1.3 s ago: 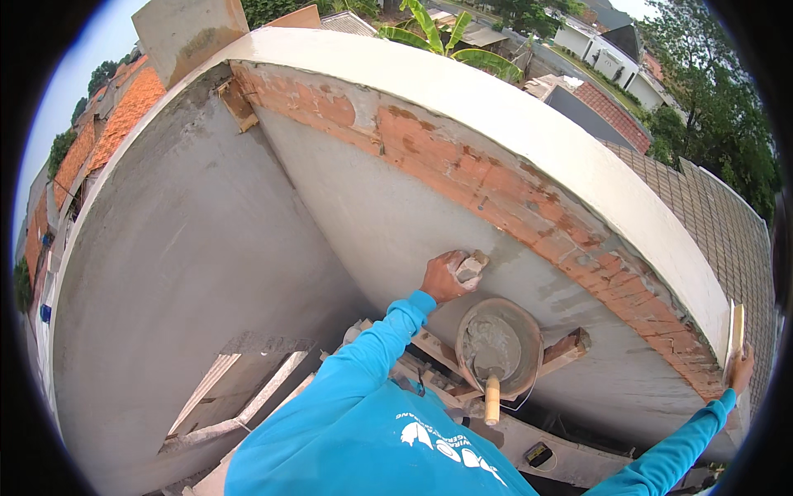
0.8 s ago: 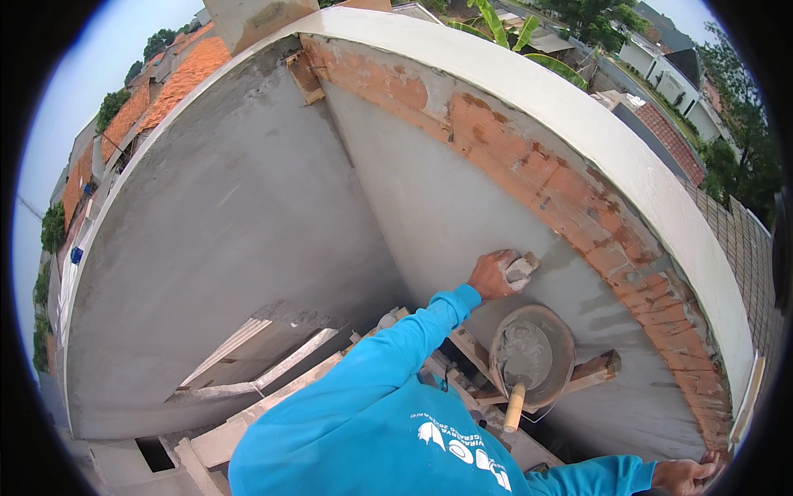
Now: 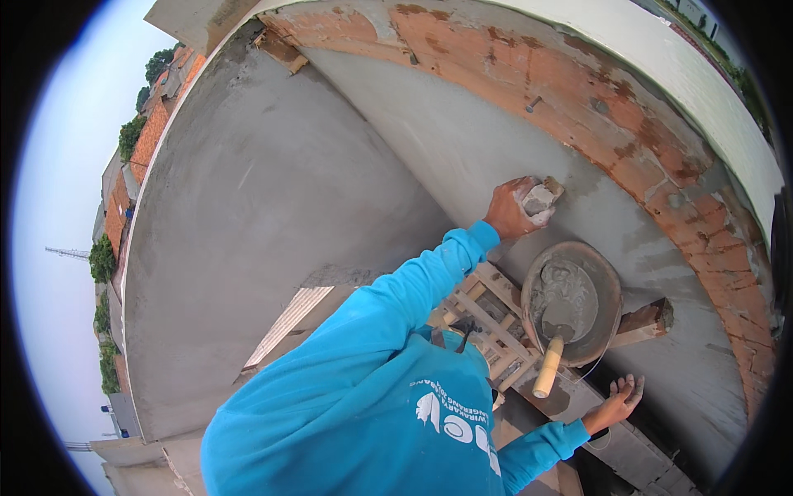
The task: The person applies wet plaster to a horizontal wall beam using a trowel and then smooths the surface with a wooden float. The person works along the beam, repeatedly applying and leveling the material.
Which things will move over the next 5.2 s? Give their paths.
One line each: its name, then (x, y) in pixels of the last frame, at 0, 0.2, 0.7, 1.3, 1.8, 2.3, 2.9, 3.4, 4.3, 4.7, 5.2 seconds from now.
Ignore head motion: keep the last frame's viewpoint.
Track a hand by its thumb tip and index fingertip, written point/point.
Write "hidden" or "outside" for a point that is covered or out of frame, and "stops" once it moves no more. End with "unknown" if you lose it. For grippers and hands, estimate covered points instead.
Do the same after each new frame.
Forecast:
left hand: (548, 214)/(539, 188) (544, 214)/(538, 187) (533, 203)/(529, 185) (532, 188)/(522, 174) (534, 190)/(522, 176) (539, 187)/(528, 161) (534, 159)/(535, 136) (562, 172)/(565, 158) (579, 190)/(583, 165) (571, 180)/(577, 155) (562, 181)/(543, 149)
right hand: (634, 382)/(641, 376) (624, 390)/(630, 385) (607, 378)/(609, 373) (575, 388)/(578, 385) (578, 391)/(582, 390) (596, 388)/(601, 385) (509, 388)/(514, 392) (395, 325)/(396, 326) (362, 298)/(365, 300) (346, 319)/(345, 319) (337, 375)/(342, 375)

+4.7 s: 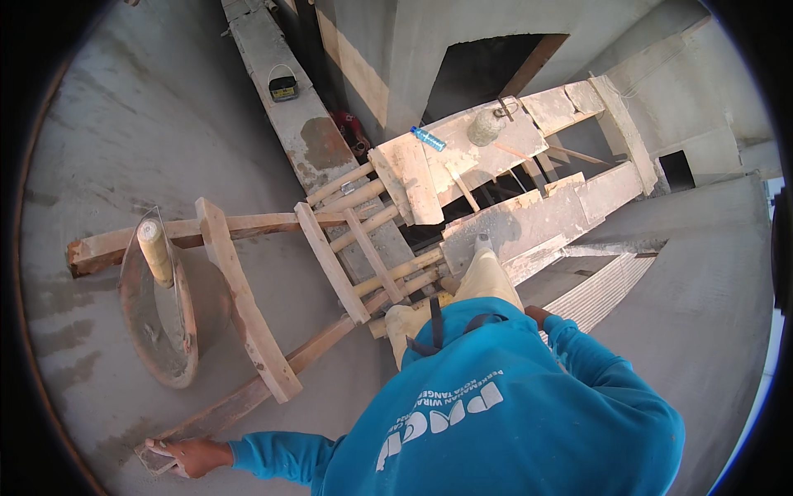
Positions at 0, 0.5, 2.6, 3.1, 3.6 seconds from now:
left hand: (153, 435)/(149, 444) (170, 429)/(192, 452) (385, 271)/(384, 279) (358, 181)/(360, 182) (379, 168)/(375, 168)
right hand: (515, 325)/(517, 321) (551, 252)/(545, 249) unknown

